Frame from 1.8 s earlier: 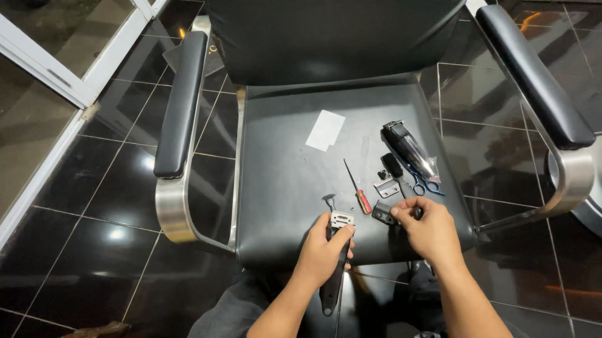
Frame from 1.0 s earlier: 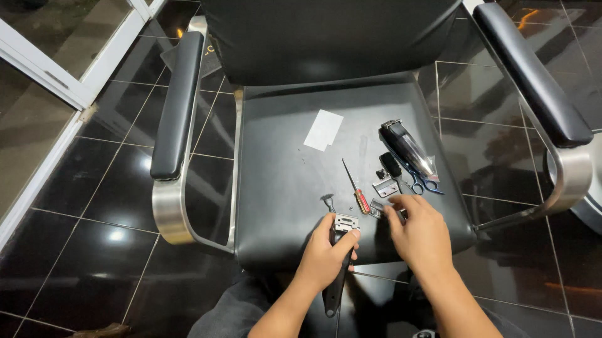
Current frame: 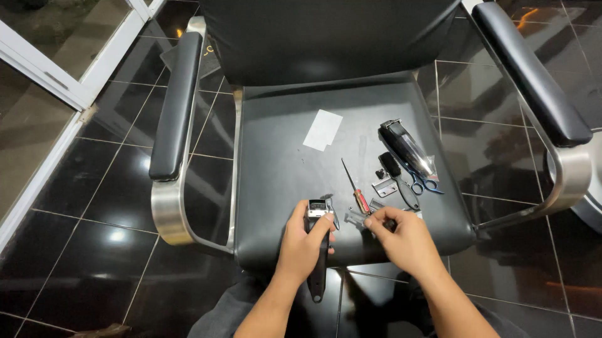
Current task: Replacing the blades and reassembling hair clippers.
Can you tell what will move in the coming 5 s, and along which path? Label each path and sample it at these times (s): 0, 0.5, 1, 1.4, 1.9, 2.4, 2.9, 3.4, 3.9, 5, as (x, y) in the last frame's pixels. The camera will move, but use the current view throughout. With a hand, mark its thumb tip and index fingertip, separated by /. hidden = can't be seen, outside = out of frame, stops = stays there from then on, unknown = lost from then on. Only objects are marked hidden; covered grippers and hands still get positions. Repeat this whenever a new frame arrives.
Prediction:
black hair clipper body with open head: (318, 249) (329, 255) (326, 256) (299, 243) (294, 243) (297, 241) (299, 243) (299, 245) (301, 247) (341, 259)
black-handled screwdriver: hidden hidden hidden hidden (344, 249) (326, 215) (315, 201) (310, 197) stops
left hand: (331, 214)/(327, 214) (344, 225)/(342, 216) (332, 216)/(339, 219) (292, 201)/(304, 205) (285, 199)/(297, 203) (289, 199)/(300, 202) (293, 201)/(303, 205) (299, 202)/(305, 210) (304, 204)/(309, 213) (365, 244)/(360, 229)
right hand: (369, 221)/(373, 225) (363, 223)/(369, 227) (363, 224)/(371, 221) (359, 249)/(358, 246) (345, 235)/(360, 251) (327, 232)/(333, 223) (320, 239)/(308, 213) (314, 237)/(313, 222) (332, 231)/(331, 221) (430, 175)/(439, 172)

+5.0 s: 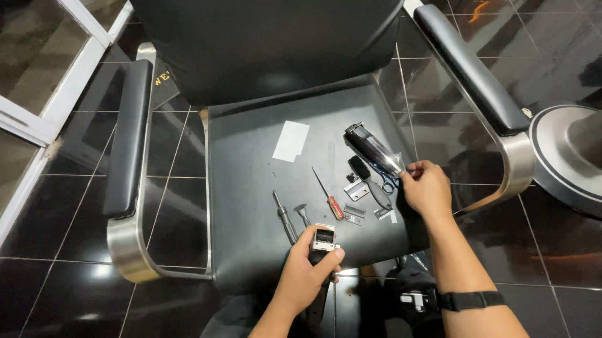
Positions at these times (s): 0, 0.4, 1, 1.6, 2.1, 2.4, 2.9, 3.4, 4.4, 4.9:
black hair clipper body with open head: (320, 269) (320, 271) (319, 273) (303, 268) stops
small clear plastic parts bag: (396, 164) (396, 163) (426, 159) (318, 233) (321, 235) stops
left hand: (341, 251)/(336, 237) (343, 253)/(339, 237) (347, 256)/(338, 240) (326, 240)/(312, 225) (327, 240)/(311, 228) (321, 238)/(309, 227) (320, 241)/(310, 230) stops
right hand: (402, 173)/(412, 169) (403, 172)/(407, 172) (434, 158)/(434, 156) (335, 236)/(336, 219) (330, 240)/(337, 218) (328, 246)/(334, 222) (333, 240)/(337, 229) (336, 242)/(336, 232) (336, 246)/(334, 235) (337, 247)/(336, 232)

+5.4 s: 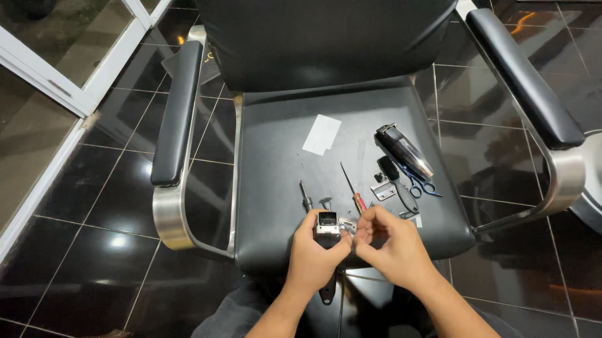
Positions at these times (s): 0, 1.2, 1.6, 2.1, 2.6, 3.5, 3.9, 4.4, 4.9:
black hair clipper body with open head: (327, 257) (321, 255) (322, 255) (326, 256) (325, 261) (314, 260) (270, 230) (279, 231) (331, 250)
small clear plastic parts bag: (349, 231) (348, 230) (350, 232) (352, 238) (352, 242) (346, 237) (284, 192) stops
small black plastic cam follower: hidden hidden hidden hidden hidden (361, 229) (370, 216) (379, 222) (349, 231)
left hand: (347, 234)/(336, 224) (342, 230)/(331, 217) (343, 235)/(332, 221) (350, 248)/(341, 228) (352, 245)/(343, 232) (336, 238)/(330, 228) (277, 201)/(270, 196) (293, 204)/(280, 203) (355, 241)/(343, 223)
right hand: (356, 239)/(361, 230) (370, 232)/(363, 223) (369, 232)/(355, 223) (364, 239)/(360, 233) (365, 247)/(362, 241) (365, 239)/(363, 231) (375, 222)/(374, 214) (383, 220)/(386, 220) (358, 238)/(354, 225)

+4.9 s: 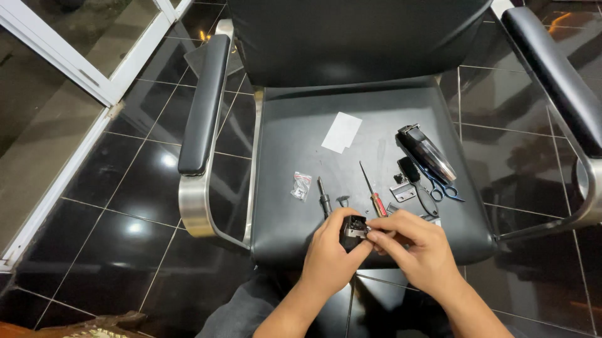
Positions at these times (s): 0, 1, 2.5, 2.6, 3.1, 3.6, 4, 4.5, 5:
black hair clipper body with open head: (346, 246) (344, 257) (347, 260) (349, 257) (349, 254) (351, 257) (352, 257) (353, 256) (346, 260)
small black plastic cam follower: (365, 228) (364, 230) (370, 231) (364, 228) (364, 241) (365, 252) (368, 256) (371, 247) (377, 228)
left hand: (371, 239)/(359, 220) (361, 237)/(365, 228) (349, 229)/(367, 225) (352, 230)/(367, 223) (357, 248)/(364, 224) (359, 257)/(365, 227) (360, 259)/(367, 230) (360, 254)/(370, 233) (374, 246)/(366, 230)
right hand: (374, 236)/(370, 223) (374, 236)/(375, 227) (380, 237)/(373, 223) (373, 241)/(369, 224) (374, 252)/(374, 236) (375, 259)/(376, 244) (375, 266)/(380, 252) (376, 256)/(380, 241) (385, 238)/(388, 225)

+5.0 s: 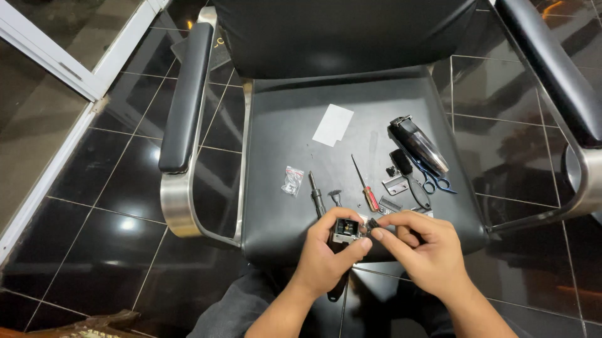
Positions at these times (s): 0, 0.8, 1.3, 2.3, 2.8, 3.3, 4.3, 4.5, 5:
small black plastic cam follower: (372, 224) (368, 230) (373, 222) (378, 203) (363, 227) (358, 219) (356, 224) (356, 225) (404, 189)
left hand: (368, 243)/(360, 226) (360, 233)/(345, 219) (358, 234)/(344, 219) (353, 225)/(338, 213) (366, 244)/(352, 226) (369, 245)/(355, 224) (345, 232)/(355, 222) (343, 230)/(356, 224) (329, 212)/(346, 213)
right hand: (379, 234)/(382, 221) (371, 242)/(375, 234) (378, 234)/(380, 227) (381, 215)/(381, 215) (368, 236)/(372, 227) (359, 229)/(366, 222) (360, 233)/(365, 227) (360, 234)/(365, 228) (405, 196)/(409, 196)

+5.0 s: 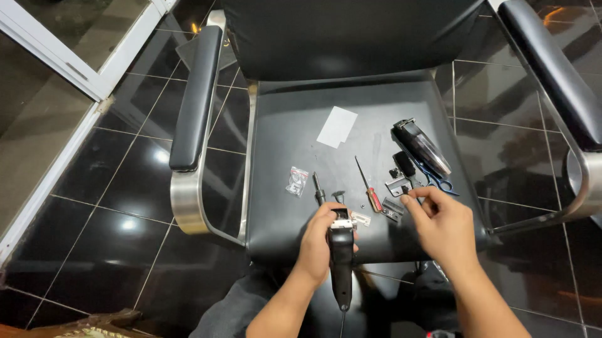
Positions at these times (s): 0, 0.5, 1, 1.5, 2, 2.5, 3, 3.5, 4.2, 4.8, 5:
small black plastic cam follower: (405, 190) (388, 192) (390, 218) (376, 227) (376, 229) (369, 231) (367, 230) (374, 220) (364, 234) (361, 239) (360, 240)
left hand: (331, 212)/(348, 213) (341, 219)/(357, 220) (340, 219)/(356, 217) (348, 226)/(361, 221) (361, 234)/(363, 222) (367, 234)/(353, 216) (359, 229)/(348, 213) (359, 228)/(346, 212) (354, 244)/(359, 222) (348, 251)/(359, 225) (348, 251)/(358, 226)
right hand: (407, 197)/(410, 197) (382, 193)/(387, 191) (395, 222)/(388, 201) (385, 231)/(387, 215) (387, 230)/(388, 218) (379, 242)/(369, 223) (375, 238)/(372, 221) (378, 229)/(380, 218) (375, 242)/(373, 233) (370, 255)/(370, 244) (370, 254)/(371, 245)

